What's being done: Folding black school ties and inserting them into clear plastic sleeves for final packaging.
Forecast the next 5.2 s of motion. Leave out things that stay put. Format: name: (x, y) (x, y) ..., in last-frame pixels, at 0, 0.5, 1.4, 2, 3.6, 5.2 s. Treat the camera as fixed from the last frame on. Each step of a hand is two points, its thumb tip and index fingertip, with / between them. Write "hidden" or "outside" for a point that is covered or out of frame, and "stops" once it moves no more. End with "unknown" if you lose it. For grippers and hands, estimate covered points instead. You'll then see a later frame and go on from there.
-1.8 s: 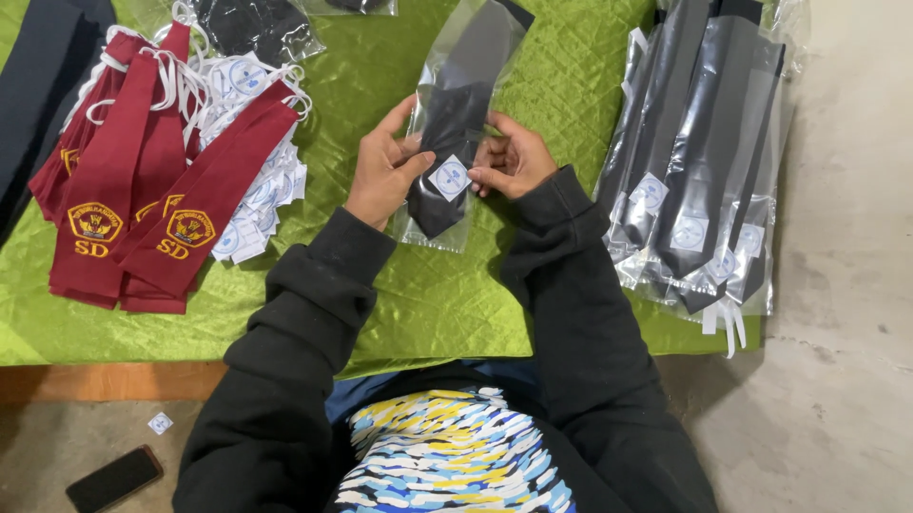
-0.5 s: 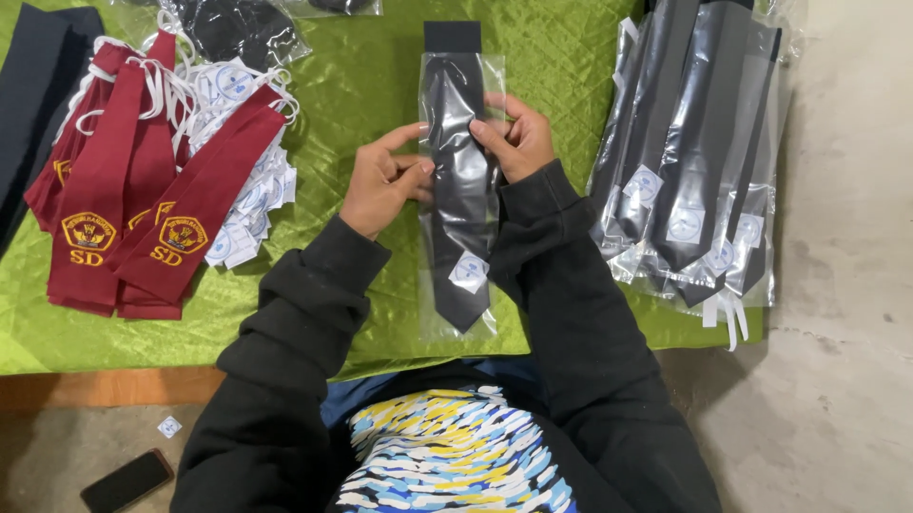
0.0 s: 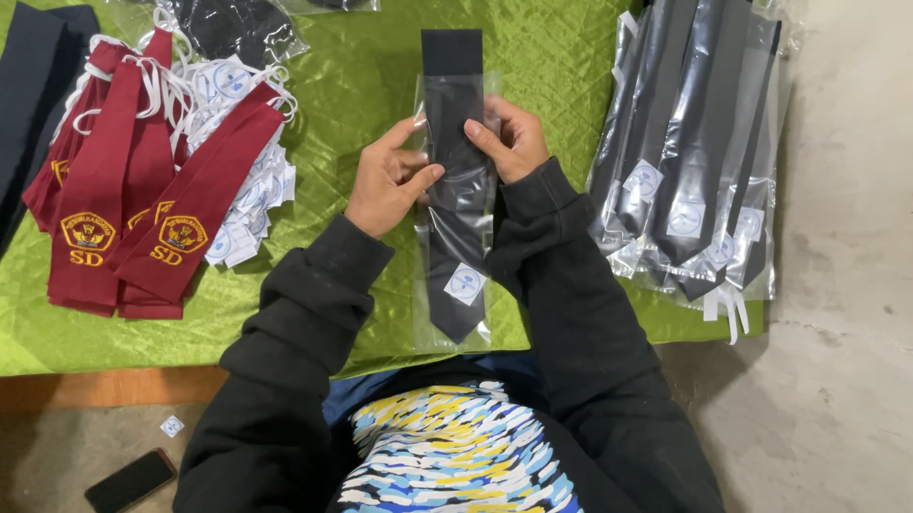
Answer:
black tie in clear plastic sleeve: (456, 185) (557, 150) (710, 149) (658, 148) stops
left hand: (442, 170)/(429, 116) (410, 136)/(409, 94) (421, 141)/(434, 126) (419, 142)/(431, 132) (16, 173)/outside unknown
right hand: (459, 117)/(456, 99) (562, 135)/(564, 114) (732, 109)/(756, 79) (619, 212)/(625, 183) (481, 323)/(479, 311) (464, 318)/(463, 299)

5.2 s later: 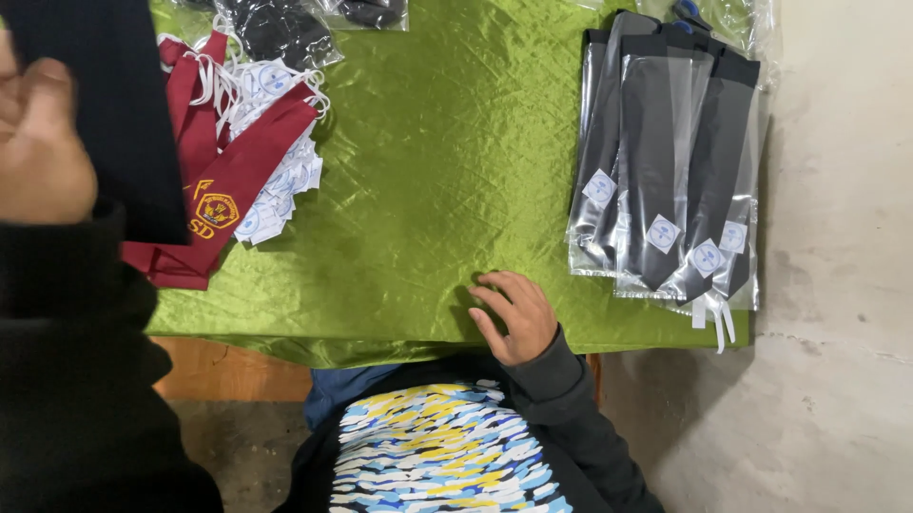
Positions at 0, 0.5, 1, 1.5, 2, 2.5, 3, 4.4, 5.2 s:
black tie without sleeve: hidden (493, 169) (478, 147) (461, 159) (471, 140) (312, 264) (333, 249) (335, 241) (336, 241)
right hand: (473, 310)/(472, 293) (501, 139)/(494, 106) (515, 113)/(525, 96) (498, 95)/(532, 60) (403, 183)/(390, 173) (351, 300)/(327, 248) (420, 197)/(418, 148) (485, 143)/(507, 99) (397, 249)/(386, 196)

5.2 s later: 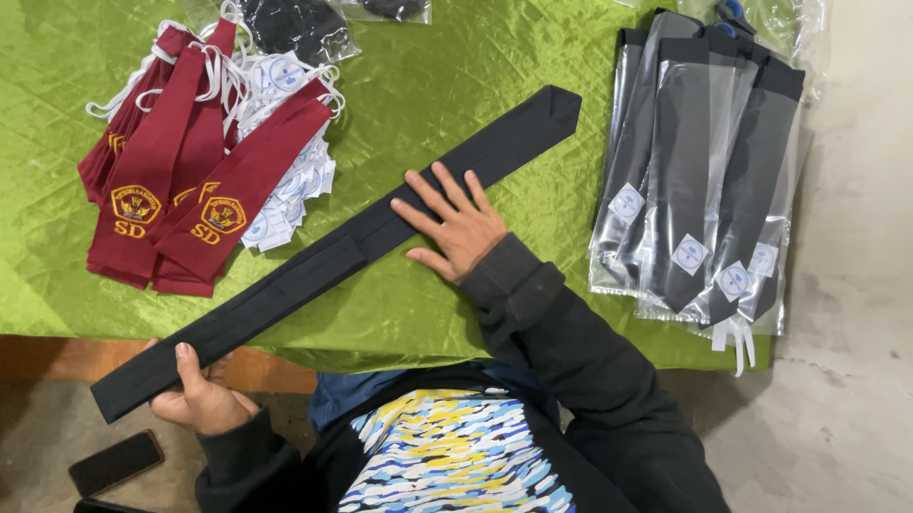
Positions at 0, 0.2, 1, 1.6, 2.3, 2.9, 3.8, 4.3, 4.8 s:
black tie without sleeve: (342, 249) (342, 251) (338, 250) (356, 293) (538, 47) (518, 147) (428, 223) (415, 226) (489, 184)
left hand: (179, 346)/(162, 341) (180, 345)/(161, 341) (96, 383)/(80, 370) (234, 453)/(251, 327) (399, 297)/(375, 250) (324, 265)/(363, 224) (249, 328)/(231, 310) (245, 318)/(261, 267) (441, 212)/(483, 164)
right hand: (405, 255)/(395, 199) (440, 217)/(437, 162) (488, 162)/(503, 114) (300, 401)/(293, 375) outside (385, 213)/(419, 198) (486, 194)/(490, 169) (446, 217)/(444, 181) (437, 255)/(468, 170)

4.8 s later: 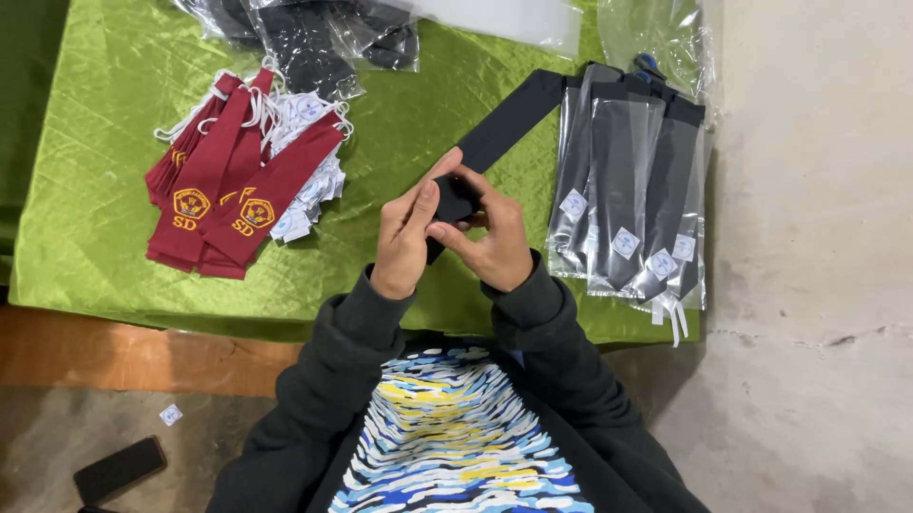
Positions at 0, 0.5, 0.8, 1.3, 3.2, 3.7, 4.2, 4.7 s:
black tie without sleeve: (464, 171) (433, 179) (497, 154) (521, 173) (341, 228) (387, 245) (377, 246) (374, 244)
left hand: (431, 185)/(458, 156) (316, 116)/(377, 129) (509, 64)/(522, 77) (550, 143)/(569, 89) outside/(46, 381) (223, 328)/(174, 307) (175, 328)/(183, 337) (160, 333)/(142, 326)
right hand: (429, 224)/(450, 165) (552, 135)/(579, 112) (533, 170)/(580, 102) (478, 199)/(452, 204) (559, 118)/(567, 92) (576, 152)/(560, 104) (526, 162)/(548, 146) (543, 162)/(544, 142)

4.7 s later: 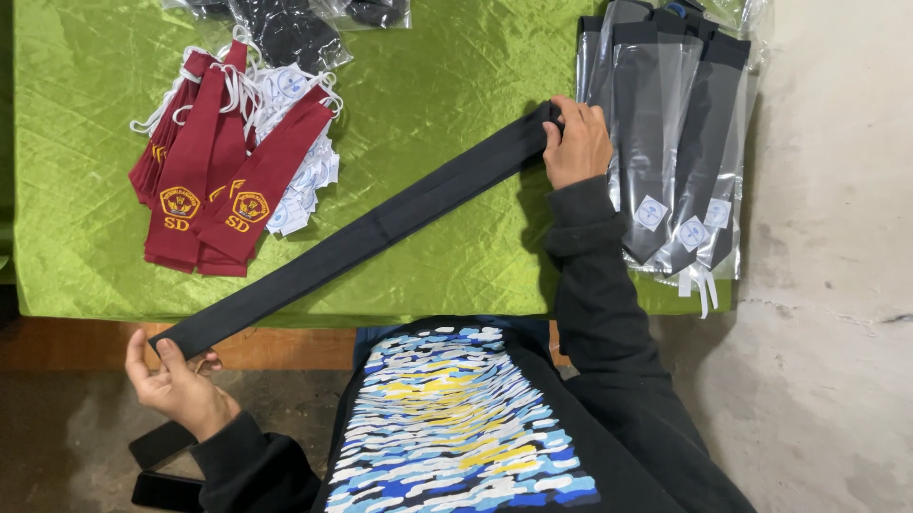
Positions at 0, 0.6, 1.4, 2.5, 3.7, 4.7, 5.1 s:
left hand: (161, 339)/(143, 332) (215, 335)/(181, 326) (204, 339)/(178, 331) (183, 355)/(153, 338) (167, 350)/(155, 357) (158, 343)/(161, 349) (161, 343)/(160, 343)
right hand: (553, 123)/(553, 101) (547, 126)/(548, 114) (551, 125)/(553, 114) (524, 136)/(536, 128) (532, 135)/(534, 133) stops

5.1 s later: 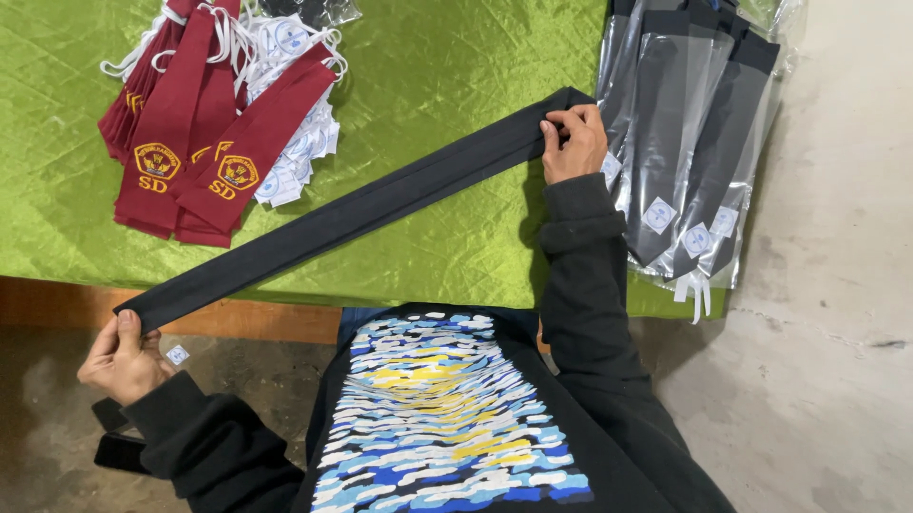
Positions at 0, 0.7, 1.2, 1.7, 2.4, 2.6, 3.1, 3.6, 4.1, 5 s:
black tie without sleeve: (357, 211) (354, 211) (354, 208) (357, 210) (353, 210) (352, 210) (339, 213) (380, 200) (414, 178) (389, 197)
left hand: (130, 307)/(129, 308) (117, 312)/(139, 321) (128, 306)/(143, 310) (129, 313)/(150, 329) (127, 313)/(129, 317) (125, 316)/(131, 322) (81, 341)/(74, 353) (314, 215)/(282, 186) (377, 204)/(360, 167) (317, 272)/(252, 200)
right hand: (547, 118)/(548, 117) (542, 115)/(551, 118) (548, 115)/(554, 116) (532, 119)/(555, 117) (531, 118)/(555, 105) (509, 131)/(527, 116) (310, 302)/(303, 245) (313, 267)/(328, 237) (362, 221)/(397, 159) (366, 250)/(364, 226)

